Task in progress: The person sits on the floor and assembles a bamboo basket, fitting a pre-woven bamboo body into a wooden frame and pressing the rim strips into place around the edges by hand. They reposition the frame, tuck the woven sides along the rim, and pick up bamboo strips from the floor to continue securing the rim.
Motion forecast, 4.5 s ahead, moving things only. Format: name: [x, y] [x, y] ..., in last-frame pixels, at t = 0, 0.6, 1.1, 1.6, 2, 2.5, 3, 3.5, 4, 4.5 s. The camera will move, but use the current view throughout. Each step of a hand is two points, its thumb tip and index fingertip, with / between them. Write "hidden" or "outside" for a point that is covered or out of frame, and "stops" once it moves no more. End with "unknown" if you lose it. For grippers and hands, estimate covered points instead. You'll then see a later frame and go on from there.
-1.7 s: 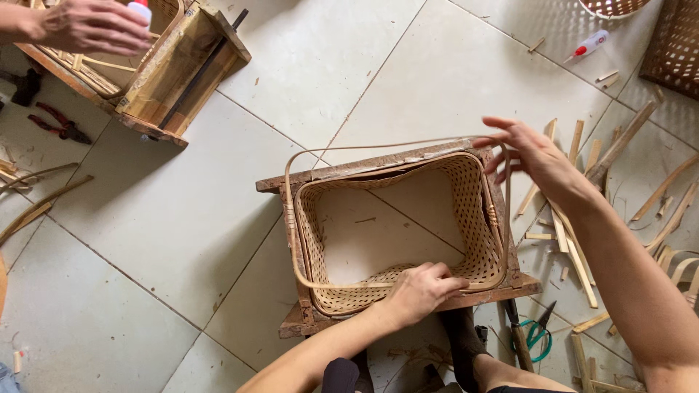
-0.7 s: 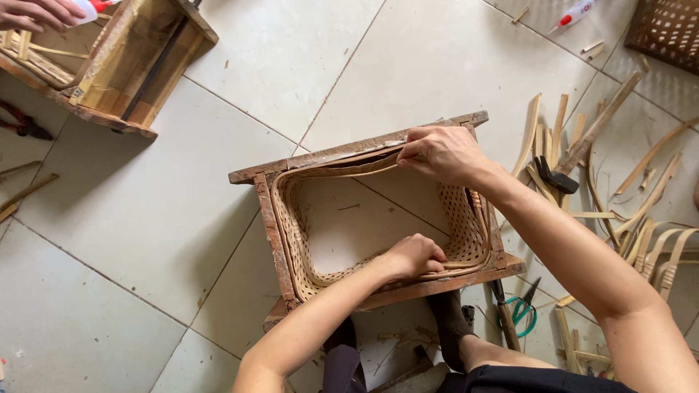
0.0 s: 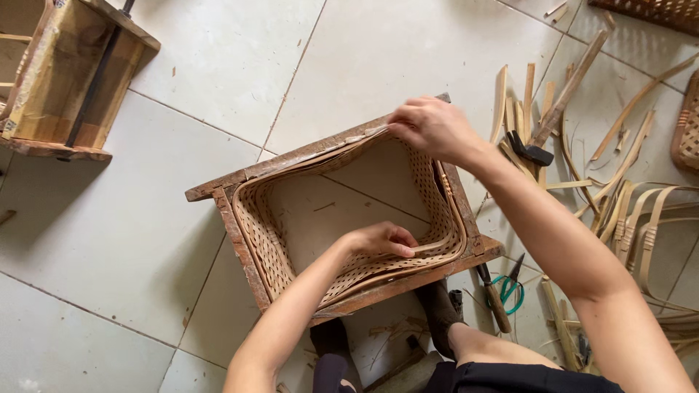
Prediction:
left hand: [413, 255]/[415, 248] [407, 254]/[407, 246] [437, 219]/[433, 185] [419, 214]/[415, 183] [325, 188]/[322, 168] [330, 188]/[332, 187] [321, 171]/[323, 180] [308, 272]/[306, 269] [311, 263]/[310, 266] [326, 280]/[357, 261]
right hand: [389, 129]/[394, 124] [419, 144]/[405, 127] [428, 162]/[408, 138] [427, 147]/[413, 133] [444, 195]/[421, 172] [430, 192]/[430, 168] [418, 212]/[404, 190] [371, 260]/[378, 260] [359, 230]/[359, 226] [381, 254]/[365, 258]

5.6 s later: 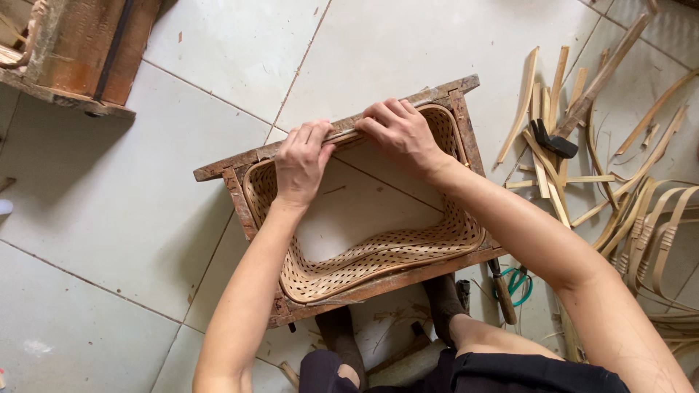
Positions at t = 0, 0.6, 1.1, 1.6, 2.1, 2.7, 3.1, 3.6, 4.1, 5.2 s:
wooden frame: [355, 204] [355, 204] [355, 204] [330, 210] [323, 196] [337, 218] [364, 202] stops
woven bamboo basket body: [360, 205] [360, 205] [352, 208] [327, 214] [316, 197] [337, 222] [365, 202] stops
bamboo rim hoop: hidden hidden outside outside outside outside [570, 122] [408, 174] [390, 170] [371, 180]
left hand: [332, 144]/[328, 124] [376, 280]/[377, 266] [375, 287]/[377, 271] [357, 298]/[358, 276] [343, 292]/[339, 266] [358, 291]/[362, 277] [440, 249]/[430, 221] [301, 267]/[298, 252] [316, 281]/[312, 272] [329, 303]/[312, 283]
right hand: [372, 131]/[362, 123] [396, 281]/[382, 261] [392, 283]/[381, 266] [395, 296]/[383, 273] [651, 262]/[692, 254] outside [453, 273]/[447, 259] [403, 273]/[357, 259] [387, 269]/[348, 263] [425, 151]/[421, 138]

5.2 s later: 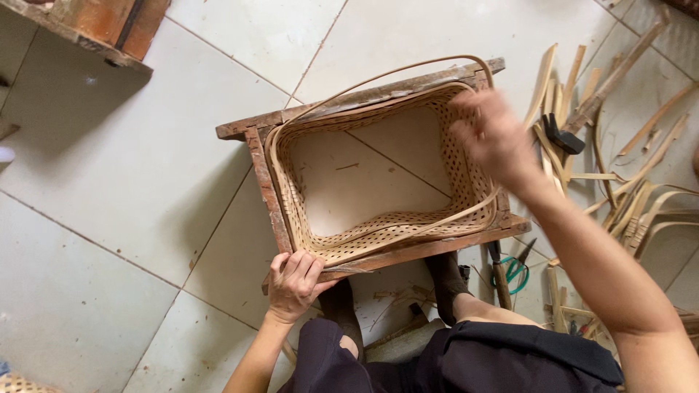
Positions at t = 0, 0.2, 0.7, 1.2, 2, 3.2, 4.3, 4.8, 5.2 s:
wooden frame: [377, 179] [373, 176] [369, 174] [371, 177] [373, 178] [368, 182] [361, 177] [361, 185] [359, 176]
bamboo rim hoop: [384, 164] [383, 165] [375, 155] [380, 162] [383, 164] [379, 179] [367, 192] [364, 213] [364, 210]
right hand: [447, 133]/[445, 120] [483, 106]/[495, 101] [471, 86]/[471, 88] [471, 140]/[486, 125] [395, 246]/[394, 240] [486, 241]/[473, 223] [452, 257]/[439, 214] [472, 244]/[464, 230] [453, 257]/[472, 235]

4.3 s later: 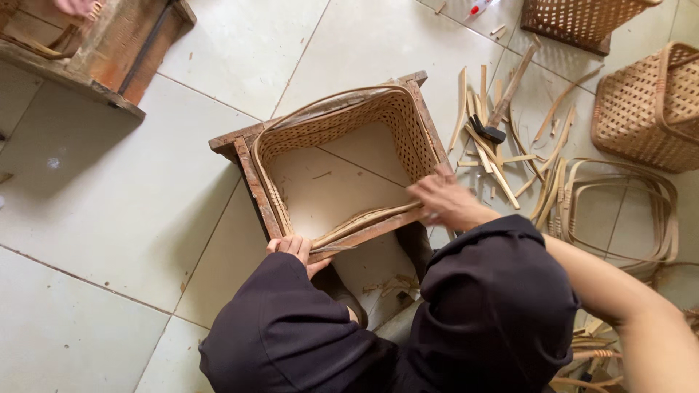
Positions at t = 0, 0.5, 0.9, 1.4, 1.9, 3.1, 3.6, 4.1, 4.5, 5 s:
bamboo rim hoop: [342, 163] [344, 168] [341, 166] [344, 164] [341, 169] [335, 174] stops
left hand: [327, 259]/[307, 244] [328, 258]/[307, 244] [326, 257]/[305, 244] [321, 255]/[307, 242] [285, 212]/[275, 212] [329, 138]/[338, 116] [337, 141]/[342, 134] [342, 140]/[337, 139] stops
right hand: [422, 224]/[404, 189] [434, 206]/[425, 195] [423, 223]/[434, 202] [370, 116]/[360, 105] [343, 125]/[338, 121] [365, 133]/[355, 115] [430, 144]/[426, 138] [419, 132]/[420, 135] [416, 135]/[431, 138] [449, 207]/[428, 189]

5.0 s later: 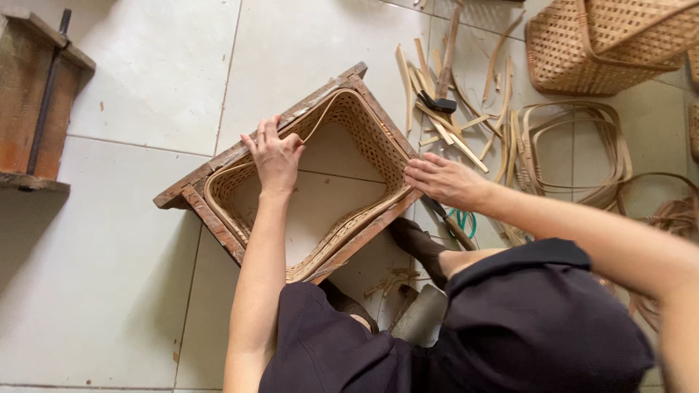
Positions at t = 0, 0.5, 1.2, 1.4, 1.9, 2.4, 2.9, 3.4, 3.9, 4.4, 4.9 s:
bamboo rim hoop: [307, 187] [310, 187] [310, 189] [319, 175] [323, 172] [321, 172] [319, 177] [318, 177] [310, 187] [313, 184] [326, 170]
left hand: [304, 148]/[298, 147] [352, 230]/[348, 221] [346, 230]/[343, 222] [319, 161]/[289, 123] [325, 129]/[284, 109] [322, 127]/[284, 111] [318, 124]/[284, 119] [315, 124]/[284, 115] [357, 219]/[355, 209] [363, 218]/[360, 205] [373, 234]/[360, 198]
right hand: [430, 186]/[405, 174] [422, 177]/[421, 178] [419, 201]/[417, 175] [368, 227]/[364, 216] [345, 241]/[344, 232] [336, 231]/[337, 224] [335, 232]/[336, 224] [337, 234]/[338, 223] [416, 186]/[420, 179] [420, 186]/[420, 176] [240, 228]/[254, 221]

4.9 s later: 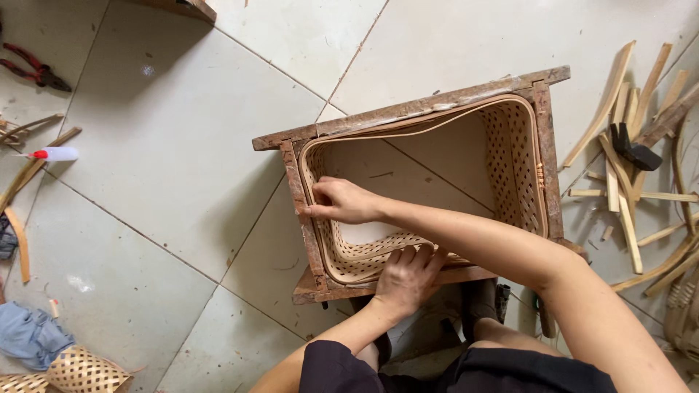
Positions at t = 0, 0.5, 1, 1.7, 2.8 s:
wooden frame: [421, 191] [421, 191] [421, 191] [393, 196] [392, 196]
woven bamboo basket body: [423, 191] [423, 191] [423, 191] [395, 199] [391, 191]
bamboo rim hoop: [423, 191] [423, 189] [425, 188] [378, 194] [372, 174]
short pale bamboo strip: [630, 234] [630, 234] [630, 234] [630, 234] [602, 239]
left hand: [437, 284]/[444, 243] [433, 269]/[445, 248] [435, 270]/[446, 249] [395, 287]/[408, 251] [425, 278]/[436, 255]
right hand: [306, 214]/[324, 206] [318, 212]/[333, 206] [315, 212]/[332, 205] [499, 182]/[495, 174] [587, 261]/[584, 252]

